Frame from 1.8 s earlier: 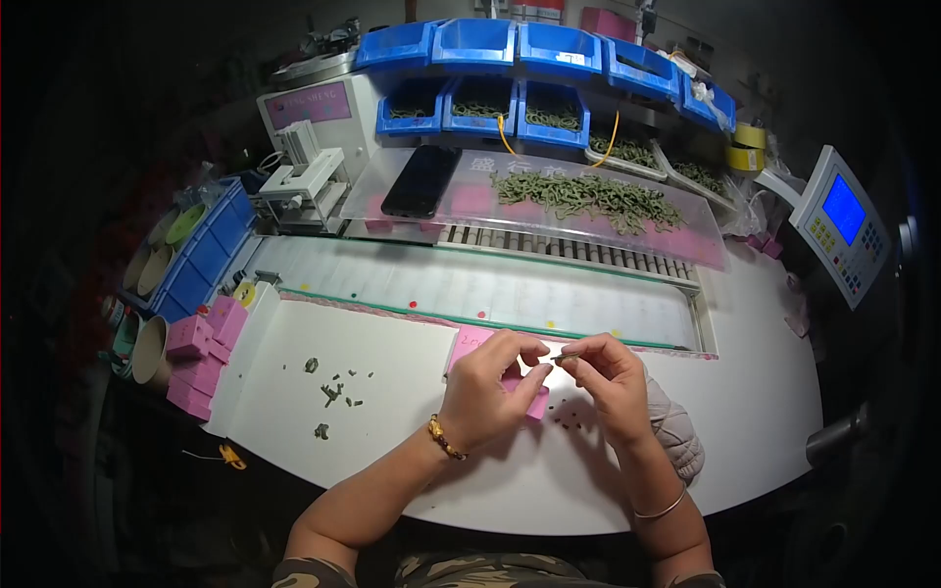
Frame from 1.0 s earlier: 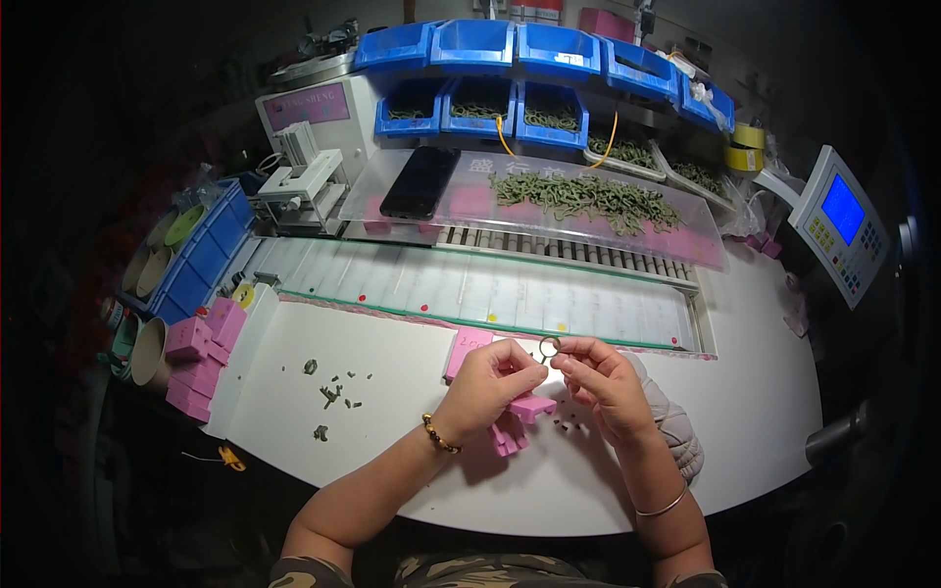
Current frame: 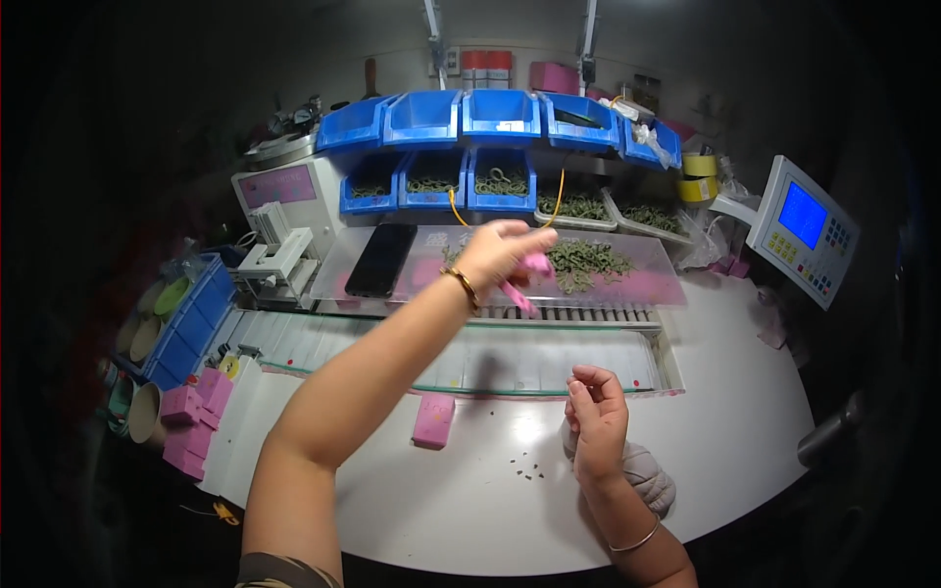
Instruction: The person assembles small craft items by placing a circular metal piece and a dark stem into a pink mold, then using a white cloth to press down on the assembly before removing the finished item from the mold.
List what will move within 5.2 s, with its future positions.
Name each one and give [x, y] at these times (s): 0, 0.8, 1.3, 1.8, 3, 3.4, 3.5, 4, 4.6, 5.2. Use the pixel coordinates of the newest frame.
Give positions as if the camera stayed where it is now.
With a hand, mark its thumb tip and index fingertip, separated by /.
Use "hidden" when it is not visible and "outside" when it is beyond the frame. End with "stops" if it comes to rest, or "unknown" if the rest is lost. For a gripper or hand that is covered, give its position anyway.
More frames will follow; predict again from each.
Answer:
pink rubber mold: [525, 281] [468, 426] [435, 450] [456, 456] [454, 491] [430, 471] [434, 452] [412, 449] [403, 461] [422, 446]
white bundled cloth pouch: [640, 472] [640, 472] [640, 472] [572, 459] [515, 479] [518, 448] [485, 494] [476, 496] [526, 477] [575, 446]
left hand: [550, 234]/[536, 237] [461, 384]/[498, 390] [438, 383]/[468, 407] [458, 403]/[486, 420] [463, 417]/[471, 423] [447, 420]/[466, 430] [467, 442]/[473, 420] [418, 418]/[440, 415] [397, 400]/[431, 412] [425, 406]/[454, 408]
right hand: [573, 383]/[575, 368] [503, 447]/[491, 433] [499, 498]/[475, 472] [581, 494]/[584, 423] [546, 477]/[509, 446] [550, 470]/[518, 436] [512, 499]/[469, 477] [511, 510]/[461, 494] [554, 493]/[509, 469] [570, 450]/[562, 404]

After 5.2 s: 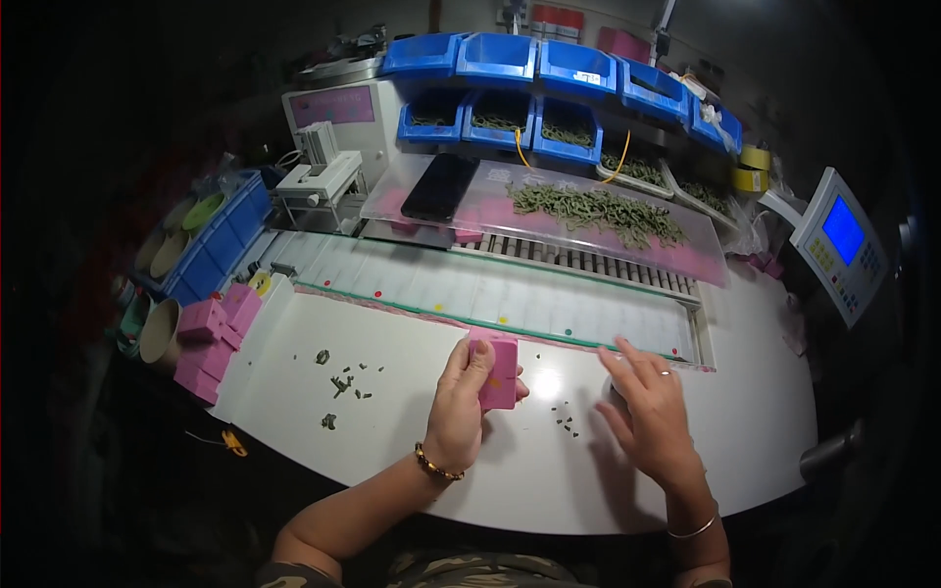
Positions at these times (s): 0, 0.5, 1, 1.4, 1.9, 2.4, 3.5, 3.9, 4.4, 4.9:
pink rubber mold: [496, 373] [514, 386] [462, 371] [424, 286] [392, 261] [316, 238] stops
pink rubber mold: [487, 334] [487, 334] [487, 334] [487, 334] [493, 362] [559, 352] [551, 343] [501, 360] [521, 389] [507, 370]
dark green wax ring with stem: hidden hidden hidden hidden hidden hidden hidden [495, 353] [522, 381] [538, 372]
white bundled cloth pouch: [620, 400] [663, 420] stops
left hand: [477, 339]/[502, 347] [516, 394]/[532, 367] [507, 382]/[475, 338] [456, 308]/[435, 280] [423, 275]/[398, 256] [552, 350]/[567, 324] [540, 337]/[526, 302] [483, 309]/[493, 336] [514, 345]/[507, 340] [488, 305]/[494, 328]
right hand: [609, 406]/[611, 356] [529, 407]/[543, 381] [523, 364]/[544, 355] [485, 374]/[509, 320] [494, 390]/[507, 316] [542, 399]/[577, 304] [559, 371]/[563, 334] [504, 424]/[499, 392] [536, 388]/[540, 375] [557, 378]/[561, 366]

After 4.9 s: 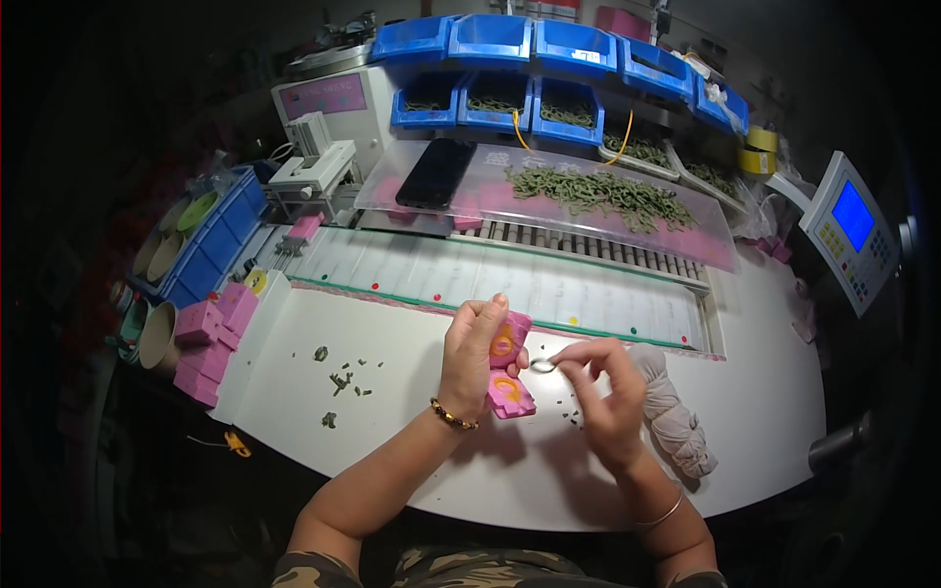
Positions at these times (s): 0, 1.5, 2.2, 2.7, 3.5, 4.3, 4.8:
pink rubber mold: [509, 367] [553, 393] [546, 390] [542, 389] [527, 415] [532, 413] [316, 403]
dark green wax ring with stem: [544, 365] hidden [560, 367] [571, 356] [561, 346] [561, 345] hidden
left hand: [491, 295]/[498, 318] [560, 367]/[558, 360] [549, 371]/[554, 356] [554, 363]/[553, 350] [551, 358]/[546, 369] [555, 364]/[544, 366] [319, 346]/[313, 348]
right hand: [564, 371]/[568, 358] [604, 350]/[616, 387] [569, 373]/[570, 357] [580, 363]/[584, 351] [588, 347]/[574, 336] [581, 350]/[569, 337] [592, 346]/[580, 340]

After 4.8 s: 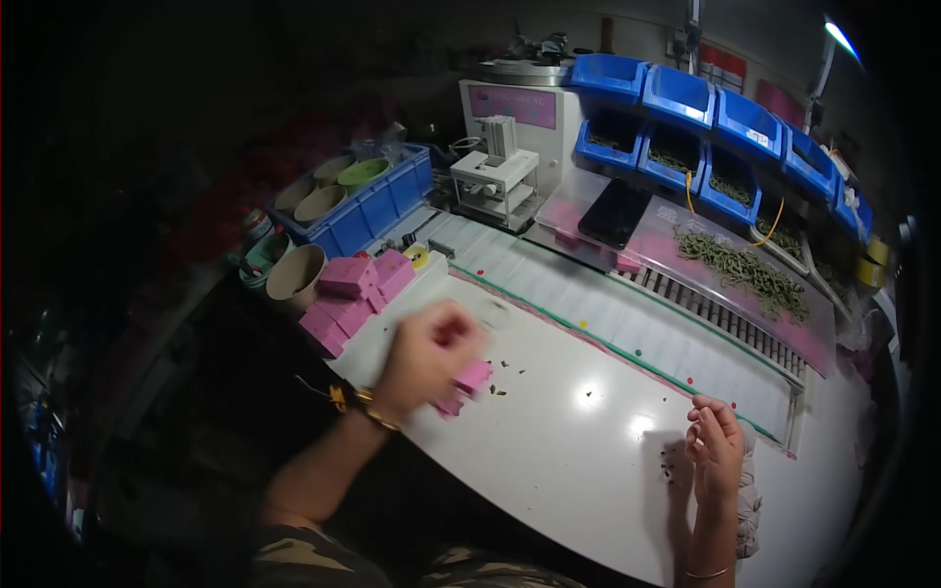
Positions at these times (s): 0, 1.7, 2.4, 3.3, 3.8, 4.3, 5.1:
pink rubber mold: [463, 387] [654, 436] [649, 453] [660, 410] [656, 403] [641, 397] [612, 388]
white bundled cloth pouch: [747, 494] [747, 494] [733, 458] [690, 465] [686, 467] [664, 473] [748, 463]
left hand: [480, 336]/[473, 336] [652, 375]/[667, 409] [659, 412]/[668, 427] [650, 385]/[663, 387] [645, 378]/[657, 375] [629, 366]/[641, 376] [596, 348]/[616, 357]
right hand: [704, 409]/[696, 401] [647, 488]/[640, 476] [720, 494]/[744, 438] [682, 495]/[672, 459] [675, 492]/[661, 462] [658, 509]/[639, 481] [747, 497]/[744, 454]

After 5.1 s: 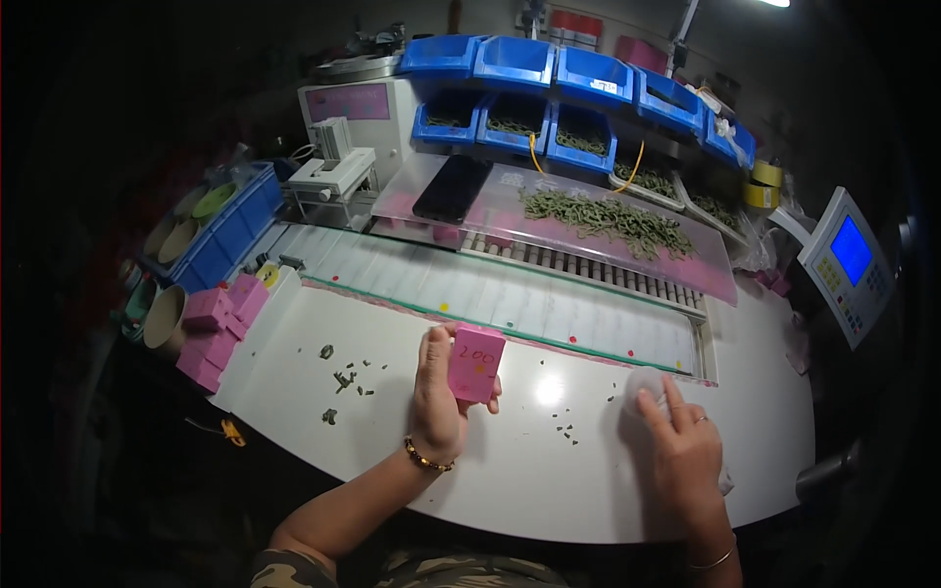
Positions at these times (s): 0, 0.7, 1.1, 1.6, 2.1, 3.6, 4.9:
pink rubber mold: [475, 365] [601, 402] [598, 359] [410, 268] hidden [332, 208] [332, 208]
white bundled cloth pouch: [654, 404] [682, 434] stops
left hand: [439, 330]/[469, 334] [541, 415]/[543, 382] [553, 404]/[540, 354] [416, 284]/[405, 269] [450, 272]/[429, 242] [491, 222]/[480, 194] [491, 510]/[518, 468]
right hand: [669, 436]/[647, 397] [558, 424]/[574, 397] [580, 368]/[602, 353] [577, 480]/[616, 384] [530, 443]/[554, 372] unknown

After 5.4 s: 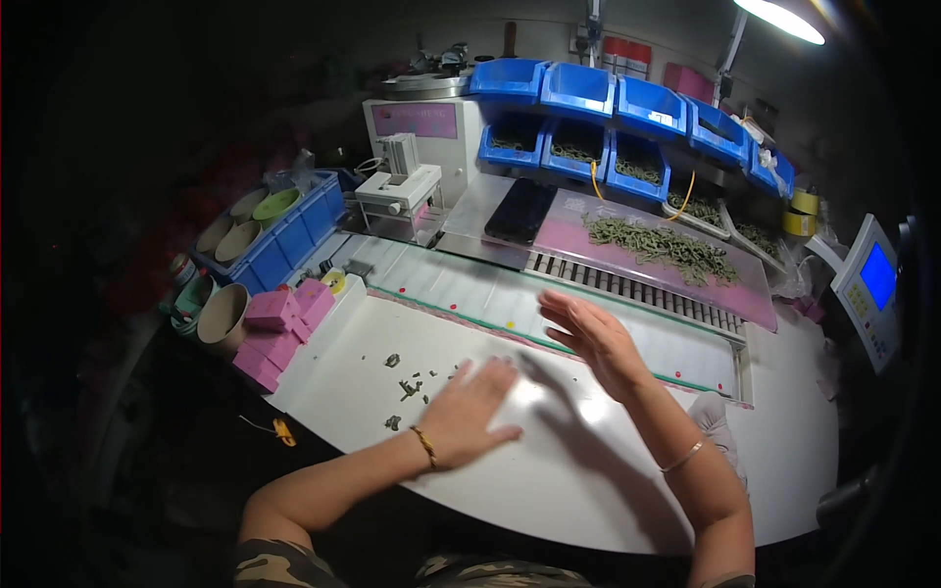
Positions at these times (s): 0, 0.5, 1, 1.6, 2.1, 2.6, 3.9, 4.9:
row of pink rubber molds: hidden [716, 296] [716, 296] [716, 296] [716, 301] [736, 326] [613, 390] [571, 376]
pink rubber mold: hidden [762, 315] [762, 315] [762, 315] [758, 317] [769, 329] [674, 405] [630, 460]
small pile of green wax scraps: [409, 388] [426, 374] [427, 362] [407, 367] stops
left hand: [517, 432]/[511, 371] [405, 420]/[371, 345] [423, 366]/[408, 314] [682, 352]/[692, 318] [709, 318]/[699, 283] [736, 347]/[732, 309] [577, 416]/[595, 359] [626, 481]/[648, 425]
right hand: [574, 303]/[546, 296] [722, 389]/[729, 356] [759, 402]/[779, 384] [754, 344]/[773, 333] [758, 317]/[769, 309] [762, 319]/[768, 314] [663, 423]/[674, 383] [612, 493]/[655, 429]

